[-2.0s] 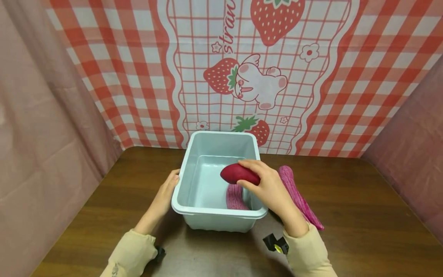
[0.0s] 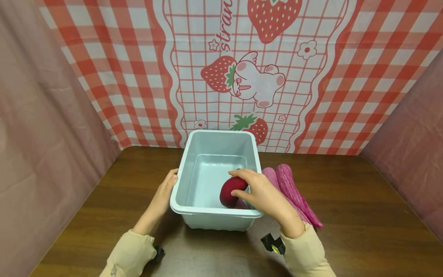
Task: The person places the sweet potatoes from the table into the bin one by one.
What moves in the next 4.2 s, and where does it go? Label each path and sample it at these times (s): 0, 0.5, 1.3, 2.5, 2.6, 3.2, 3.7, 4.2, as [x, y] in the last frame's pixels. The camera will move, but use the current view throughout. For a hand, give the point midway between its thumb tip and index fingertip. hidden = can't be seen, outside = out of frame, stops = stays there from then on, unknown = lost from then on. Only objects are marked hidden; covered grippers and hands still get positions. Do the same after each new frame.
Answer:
small dark red sweet potato: [233, 191] [231, 192] [210, 182] stops
right hand: [234, 183] [234, 183] [235, 183] [251, 172] [253, 171] [265, 169] [274, 169] [282, 173]

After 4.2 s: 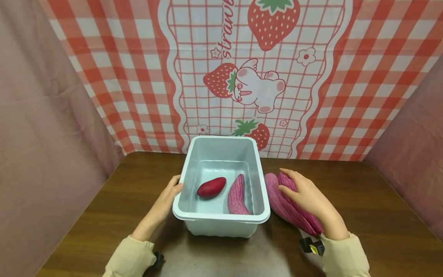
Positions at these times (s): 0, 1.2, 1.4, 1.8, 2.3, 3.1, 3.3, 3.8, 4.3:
right hand: [282, 177] [289, 181] [290, 182] stops

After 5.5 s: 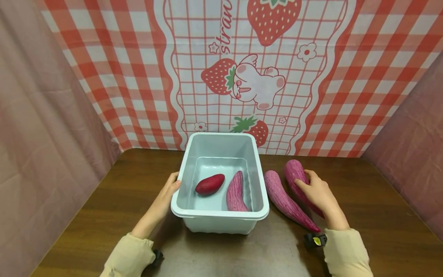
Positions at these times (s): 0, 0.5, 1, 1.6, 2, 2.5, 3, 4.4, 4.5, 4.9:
long streaked magenta sweet potato: [303, 190] [304, 189] [302, 187] [299, 184] [297, 184] [295, 183] [295, 182] [291, 181] stops
right hand: [302, 173] [305, 172] [304, 167] [303, 165] [300, 165] [298, 165] [297, 164] stops

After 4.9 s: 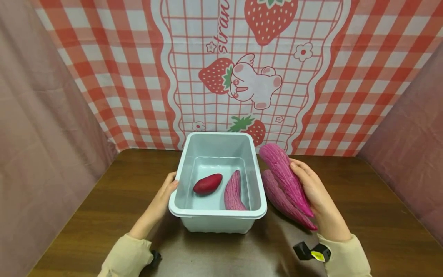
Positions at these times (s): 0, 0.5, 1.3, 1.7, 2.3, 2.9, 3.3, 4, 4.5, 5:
long streaked magenta sweet potato: [287, 178] [284, 178] [276, 177] [272, 175] [266, 176] [263, 177] [261, 177] [256, 178] [248, 175] [239, 169]
right hand: [292, 161] [290, 162] [281, 163] [279, 164] [272, 168] [270, 169] [270, 170] [267, 170] [258, 166] [244, 160]

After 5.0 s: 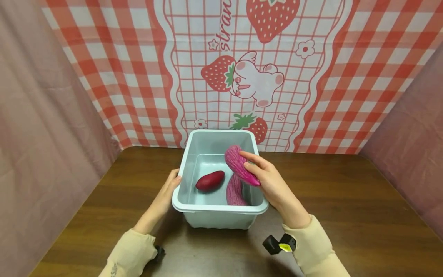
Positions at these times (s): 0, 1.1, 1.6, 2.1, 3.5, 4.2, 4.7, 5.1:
long streaked magenta sweet potato: [241, 165] [228, 169] [228, 174] [219, 185] stops
right hand: [246, 157] [226, 173] [227, 180] [228, 183] [236, 170] [251, 170] [265, 168] [271, 167]

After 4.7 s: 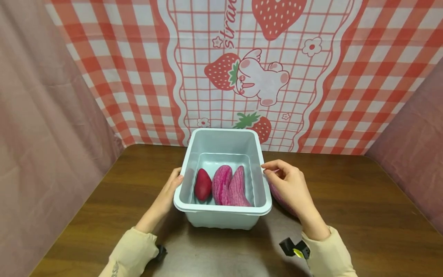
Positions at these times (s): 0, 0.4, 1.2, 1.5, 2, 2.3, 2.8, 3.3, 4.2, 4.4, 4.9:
right hand: [269, 168] [275, 167] [281, 172] [283, 175] [283, 180] [283, 182] [283, 186] [283, 188] [283, 190] [283, 189] [284, 181]

